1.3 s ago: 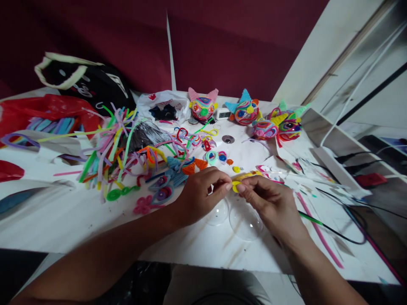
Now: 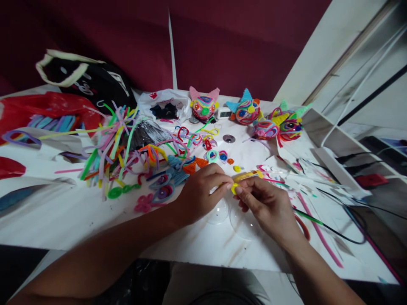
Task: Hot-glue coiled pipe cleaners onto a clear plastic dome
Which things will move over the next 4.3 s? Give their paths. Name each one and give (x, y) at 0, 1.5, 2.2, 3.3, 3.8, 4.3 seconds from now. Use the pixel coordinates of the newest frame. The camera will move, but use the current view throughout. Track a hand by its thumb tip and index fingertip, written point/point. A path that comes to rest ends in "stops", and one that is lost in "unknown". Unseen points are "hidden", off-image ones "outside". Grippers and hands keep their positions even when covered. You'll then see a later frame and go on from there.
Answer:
yellow coiled pipe cleaner: (235, 189) (233, 190) (234, 187) (233, 186) (230, 183) (227, 176)
left hand: (229, 183)/(233, 186) (228, 184)/(233, 187) (225, 183)/(231, 185) (228, 181)/(230, 187) (227, 180)/(227, 184) (221, 172)/(221, 179)
right hand: (237, 190)/(237, 191) (235, 191)/(235, 193) (233, 190)/(235, 189) (233, 189)/(235, 188) (233, 192)/(241, 167) outside/(166, 282)

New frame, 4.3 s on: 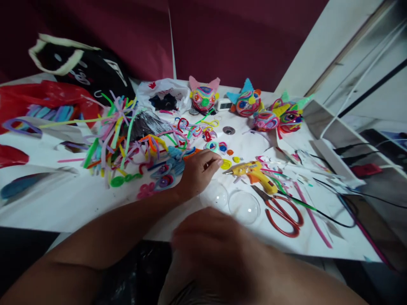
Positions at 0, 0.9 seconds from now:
yellow coiled pipe cleaner: (226, 164) (209, 186)
yellow hot glue gun: (256, 174) (262, 167)
left hand: (220, 161)/(220, 167) (207, 181)/(207, 184)
right hand: (178, 274)/(169, 255) (270, 183)/(271, 175)

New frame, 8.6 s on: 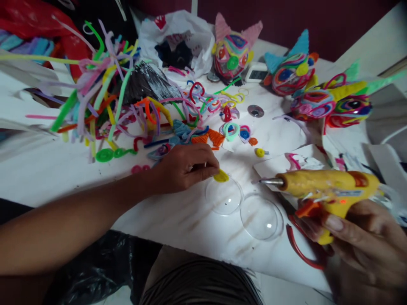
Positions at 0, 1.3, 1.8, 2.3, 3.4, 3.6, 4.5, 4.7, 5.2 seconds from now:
yellow coiled pipe cleaner: (221, 176) (229, 177) (230, 179) (233, 186) (231, 193) stops
yellow hot glue gun: hidden (292, 175) (283, 173) (280, 173) stops
left hand: (217, 171)/(218, 173) (226, 176)/(224, 175) (226, 175)/(225, 176) (227, 183)/(230, 182) (224, 190)/(231, 182) (224, 196)/(232, 184) (225, 199)/(232, 187) (224, 200)/(229, 188) (222, 203)/(227, 189)

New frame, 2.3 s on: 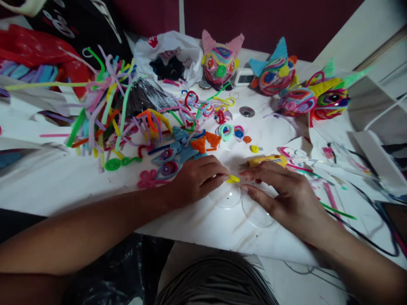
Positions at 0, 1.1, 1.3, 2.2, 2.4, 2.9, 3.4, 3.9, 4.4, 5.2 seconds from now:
yellow coiled pipe cleaner: (233, 180) (231, 186) (231, 185) (231, 185) (230, 185) stops
left hand: (227, 178)/(229, 176) (225, 184)/(230, 176) (226, 189)/(232, 178) (226, 192)/(231, 181) (226, 193)/(229, 182) (225, 195)/(228, 183) (226, 199)/(228, 177) (226, 204)/(228, 179) (227, 198)/(224, 189) (224, 190)/(222, 191)
right hand: (248, 188)/(243, 179) (245, 196)/(236, 190) (245, 199)/(235, 191) (246, 206)/(234, 195) (245, 208)/(231, 195) (249, 201)/(237, 189) (248, 200)/(236, 186) (241, 203)/(230, 189) stops

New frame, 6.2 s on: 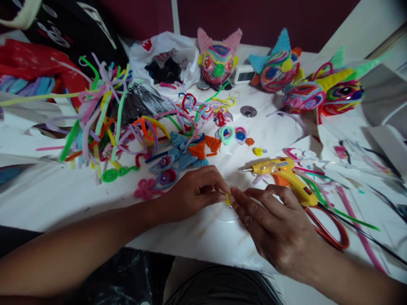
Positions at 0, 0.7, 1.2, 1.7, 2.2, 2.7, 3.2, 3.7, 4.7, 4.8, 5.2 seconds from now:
clear plastic dome: (226, 205) (226, 205) (226, 205) (226, 205) (226, 205) (226, 205) (226, 205) (226, 205) (229, 204) (228, 203) (224, 197)
left hand: (228, 197)/(226, 196) (230, 202)/(235, 191) (231, 203)/(237, 193) (227, 199)/(237, 192) (229, 198)/(234, 195) (230, 200)/(233, 191) (233, 203)/(236, 200) (231, 203)/(237, 201) (241, 236)/(228, 184) (243, 235)/(229, 185) (222, 219)/(237, 176)
right hand: (243, 214)/(230, 201) (245, 216)/(231, 205) (253, 224)/(237, 206) (252, 229)/(234, 208) (250, 230)/(233, 207) (250, 226)/(233, 206) (249, 227)/(232, 209) (251, 230)/(233, 208) (302, 235)/(293, 219) (304, 236)/(295, 220) (312, 241)/(304, 224)

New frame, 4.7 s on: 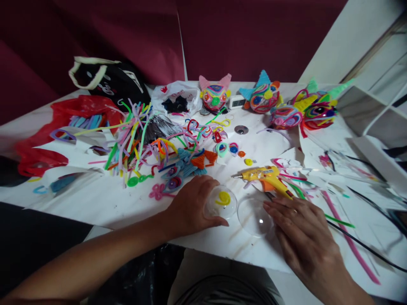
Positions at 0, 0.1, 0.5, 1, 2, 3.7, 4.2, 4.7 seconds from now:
yellow coiled pipe cleaner: (224, 198) (224, 198) (219, 194) (216, 191) (213, 189) stops
yellow hot glue gun: (267, 177) (267, 177) (267, 177) (267, 177) (266, 176) (272, 184) (269, 186) (266, 188)
clear plastic dome: (222, 204) (222, 204) (218, 198) (215, 196) stops
left hand: (229, 227)/(219, 186) (232, 228)/(221, 187) (215, 215)/(225, 179) (217, 210)/(222, 167) (212, 202)/(215, 175) (209, 196)/(212, 180) stops
right hand: (276, 225)/(265, 211) (278, 226)/(268, 211) (285, 231)/(276, 215) (290, 229)/(281, 213) (280, 190)/(279, 179) (266, 199)/(263, 191) unknown

